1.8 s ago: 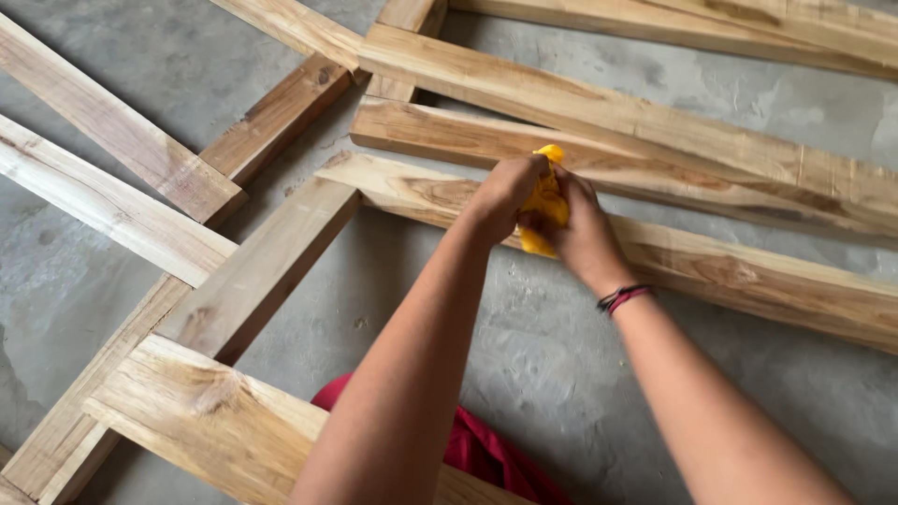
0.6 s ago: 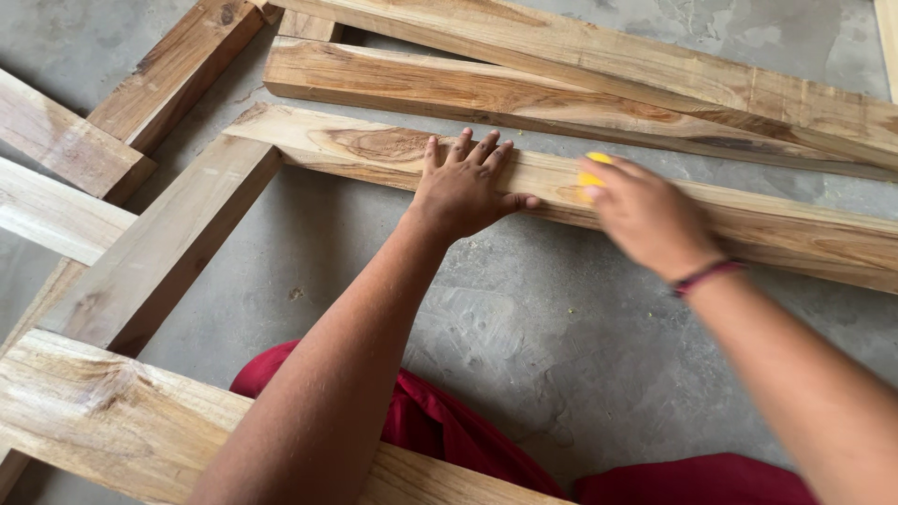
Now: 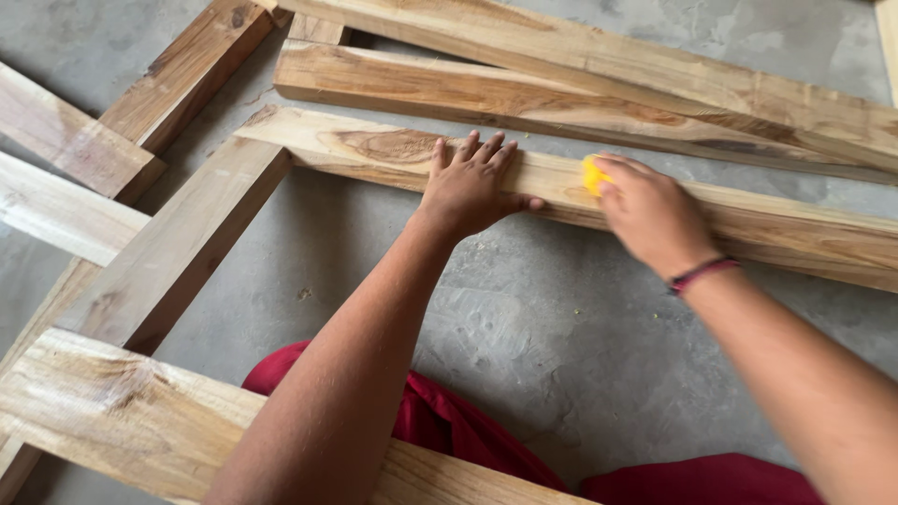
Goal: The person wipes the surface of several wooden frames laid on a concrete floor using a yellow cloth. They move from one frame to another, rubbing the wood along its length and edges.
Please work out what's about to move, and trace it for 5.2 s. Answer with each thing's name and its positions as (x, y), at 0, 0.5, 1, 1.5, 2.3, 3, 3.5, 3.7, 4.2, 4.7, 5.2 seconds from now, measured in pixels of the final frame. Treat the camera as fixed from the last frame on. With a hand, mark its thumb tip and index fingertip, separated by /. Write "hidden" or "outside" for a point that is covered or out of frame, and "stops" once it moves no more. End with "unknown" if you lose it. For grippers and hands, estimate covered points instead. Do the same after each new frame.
yellow cloth: (596, 175) (658, 194) (520, 165) (674, 196) (591, 172) (600, 179) (741, 223) (775, 228) (635, 184) (848, 234) (746, 240)
left hand: (546, 208)/(511, 141) (546, 208)/(513, 141) (536, 207)/(510, 143) (541, 212)/(512, 146) (538, 222)/(507, 141) (601, 249)/(579, 165) (593, 261)/(575, 176) (589, 254)/(571, 175) (588, 242)/(573, 166) (614, 258)/(602, 185) (675, 297)/(697, 222)
right hand: (609, 184)/(600, 160) (657, 200)/(651, 179) (522, 173)/(520, 151) (676, 204)/(667, 179) (599, 182)/(594, 157) (607, 191)/(606, 169) (757, 231)/(748, 214) (780, 233)/(779, 216) (637, 201)/(636, 175) (854, 246)/(851, 219) (750, 240)/(740, 214)

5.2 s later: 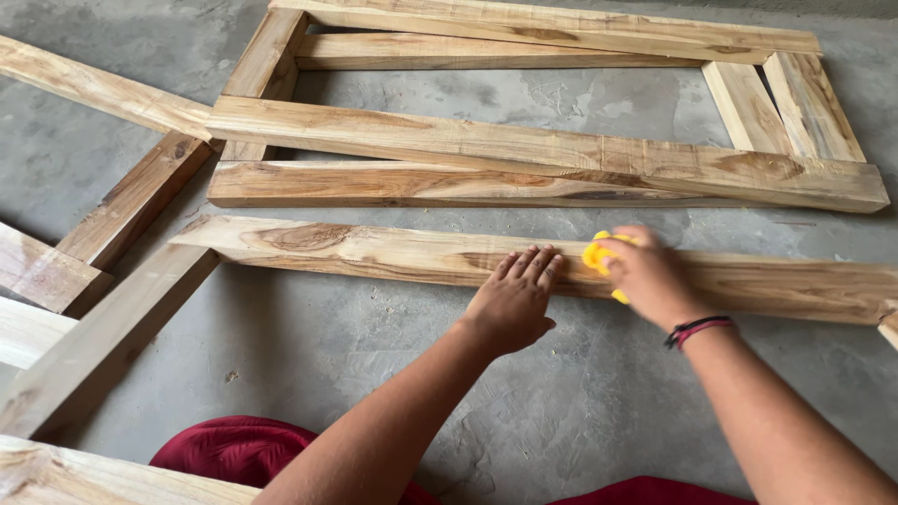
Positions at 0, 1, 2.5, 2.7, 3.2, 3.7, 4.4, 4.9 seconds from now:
yellow cloth: (605, 260) (629, 263) (515, 238) (542, 249) (417, 224) (527, 230) (436, 215) (588, 254)
left hand: (555, 319)/(556, 253) (553, 314)/(536, 245) (542, 248)/(519, 220) (553, 267)/(549, 243) (440, 235)/(423, 230) (535, 235)/(524, 220) (423, 211)/(424, 226) (477, 259)/(444, 226)
right hand: (606, 259)/(596, 239) (629, 268)/(612, 245) (578, 256)/(569, 240) (585, 255)/(569, 241) (575, 258)/(565, 249) (533, 266)/(526, 206) (425, 248)/(422, 228) (591, 289)/(572, 260)

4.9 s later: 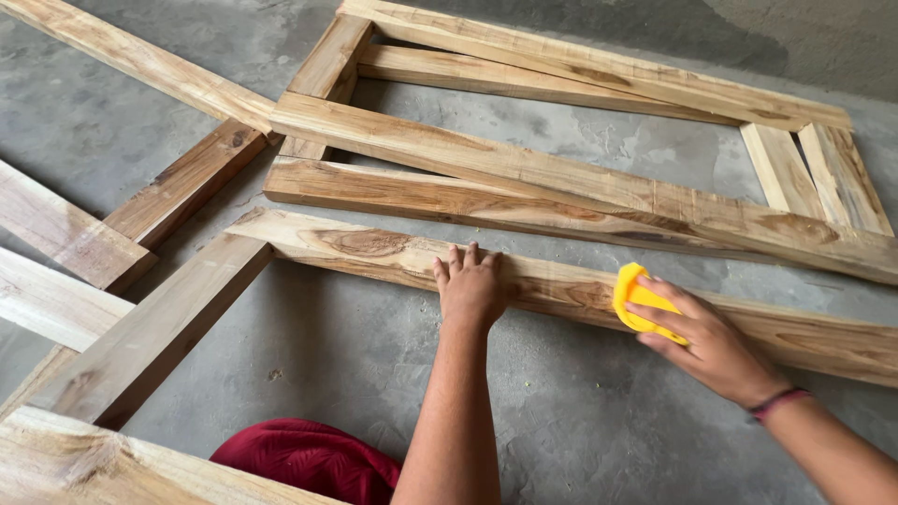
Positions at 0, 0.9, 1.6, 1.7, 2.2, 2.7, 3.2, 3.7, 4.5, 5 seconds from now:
yellow cloth: (644, 303) (554, 278) (546, 273) (548, 268) (667, 297) (627, 290) (756, 323) (685, 321) (769, 353) (764, 328)
left hand: (526, 287)/(495, 248) (525, 290)/(516, 249) (533, 295)/(531, 253) (533, 297)/(528, 254) (585, 322)/(600, 279) (590, 326)/(611, 289) (581, 328)/(607, 286) (601, 337)/(624, 296) (645, 356)/(665, 323) (648, 346)/(671, 310)
right hand: (642, 338)/(627, 306) (554, 298)/(552, 278) (548, 277)/(543, 253) (549, 274)/(544, 256) (674, 304)/(673, 286) (626, 303)/(626, 280) (763, 334)/(768, 309) (685, 330)/(684, 312) (774, 363)/(773, 356) (771, 342)/(768, 319)

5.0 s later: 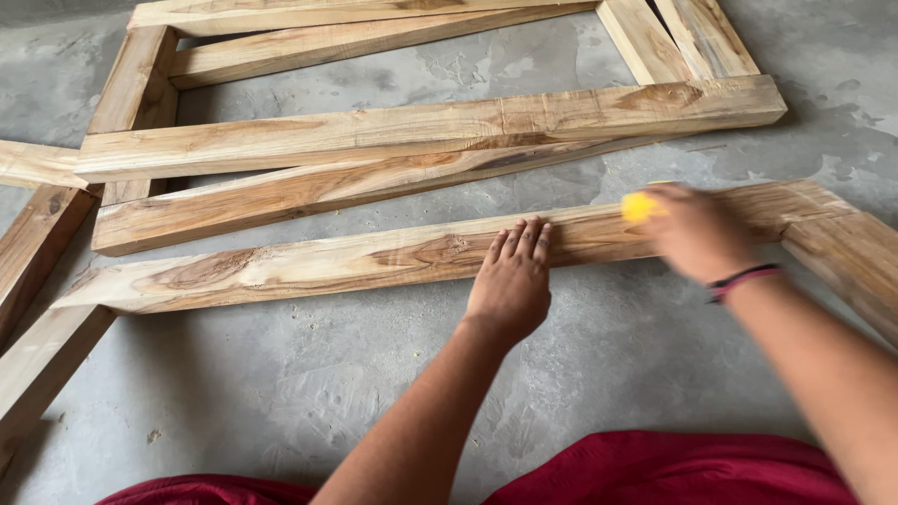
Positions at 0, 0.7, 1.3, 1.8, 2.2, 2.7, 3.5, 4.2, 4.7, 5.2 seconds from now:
yellow cloth: (641, 208) (704, 212) (737, 186) (689, 196) (825, 176) (859, 226) (843, 210) outside (710, 184) (582, 197)
left hand: (529, 270)/(543, 225) (533, 289)/(539, 232) (754, 185)/(704, 145) (702, 199)/(668, 178) (823, 203)/(817, 189) (844, 263)/(844, 245) (829, 226)/(842, 218) (897, 290)/outside (699, 203)/(700, 194) (578, 212)/(572, 216)
right hand: (649, 220)/(644, 197) (717, 213)/(703, 200) (771, 117)/(723, 143) (847, 190)/(860, 212) (866, 180)/(867, 212) (862, 173)/(857, 211) (857, 170)/(849, 211) (865, 169)/(833, 219) outside/(860, 218) (852, 175)/(828, 227)

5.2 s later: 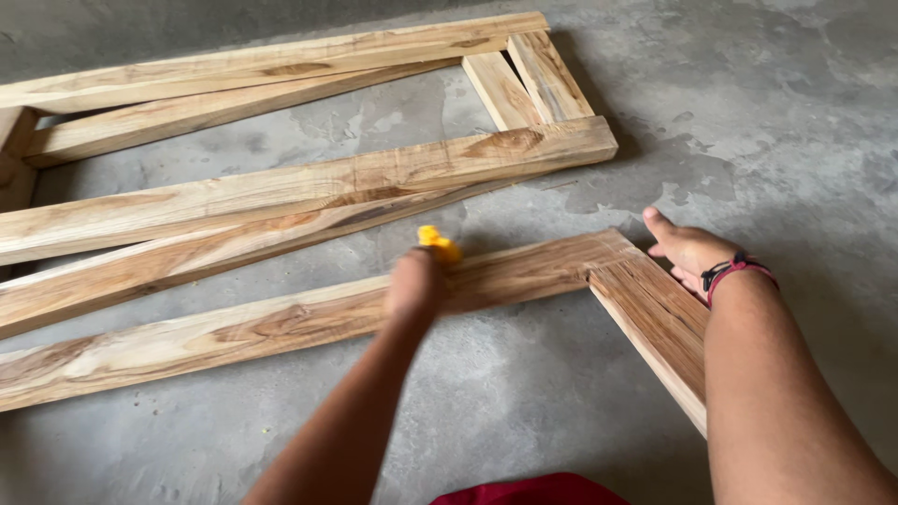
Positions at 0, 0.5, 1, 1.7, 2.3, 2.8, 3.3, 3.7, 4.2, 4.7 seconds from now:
yellow cloth: (436, 245) (535, 265) (301, 293) (415, 273) (447, 262) (485, 256) (475, 281) (409, 291) (636, 315) outside
rectangular wooden frame: (288, 320) (288, 320) (288, 320) (288, 320) (288, 320) (258, 320) (231, 336) (246, 339) (232, 346) (253, 344)
left hand: (432, 261)/(431, 264) (525, 289)/(525, 288) (292, 301)/(299, 290) (323, 358)/(292, 282) (326, 353)/(293, 284) (309, 345)/(273, 276) (283, 367)/(254, 292) (290, 375)/(261, 296) (339, 372)/(308, 292) (559, 379)/(529, 306)
right hand: (649, 211)/(652, 254) (624, 236)/(648, 259) (572, 210)/(594, 188) (389, 293)/(406, 268) (453, 270)/(439, 237) (481, 306)/(446, 237) (470, 332)/(439, 257) (369, 320)/(370, 295) (625, 313)/(605, 288) (893, 433)/(863, 391)

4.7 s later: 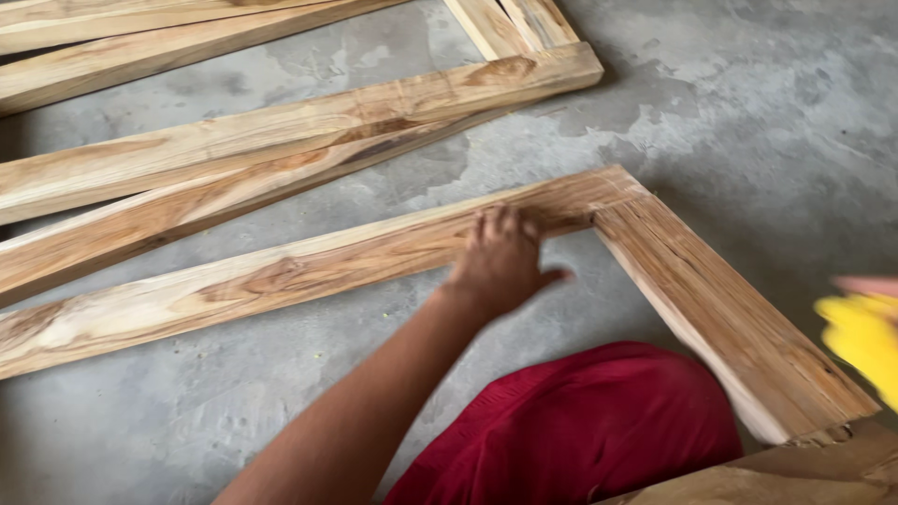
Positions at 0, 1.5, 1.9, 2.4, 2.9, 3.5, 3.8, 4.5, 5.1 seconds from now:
yellow cloth: (863, 339) (868, 337) (860, 335) (845, 325) (821, 238) (739, 221) (760, 214) (690, 215) (395, 222)
rectangular wooden frame: (274, 278) (299, 234) (321, 227) (308, 219) (273, 221) (270, 207) stops
left hand: (570, 276)/(533, 220) (542, 162)/(485, 154) (660, 276)/(756, 227) (681, 250)/(751, 208) (714, 260)/(699, 288) (615, 267)/(606, 249) (503, 386)/(473, 303) (358, 461)/(347, 383) (137, 279)/(114, 229)
right hand: (827, 282)/(804, 257) outside outside/(892, 303) (897, 331)/(883, 303) (857, 256)/(831, 232) (769, 226)/(759, 216) (782, 224)/(773, 212) (695, 212)/(685, 201) (384, 184)/(376, 202)

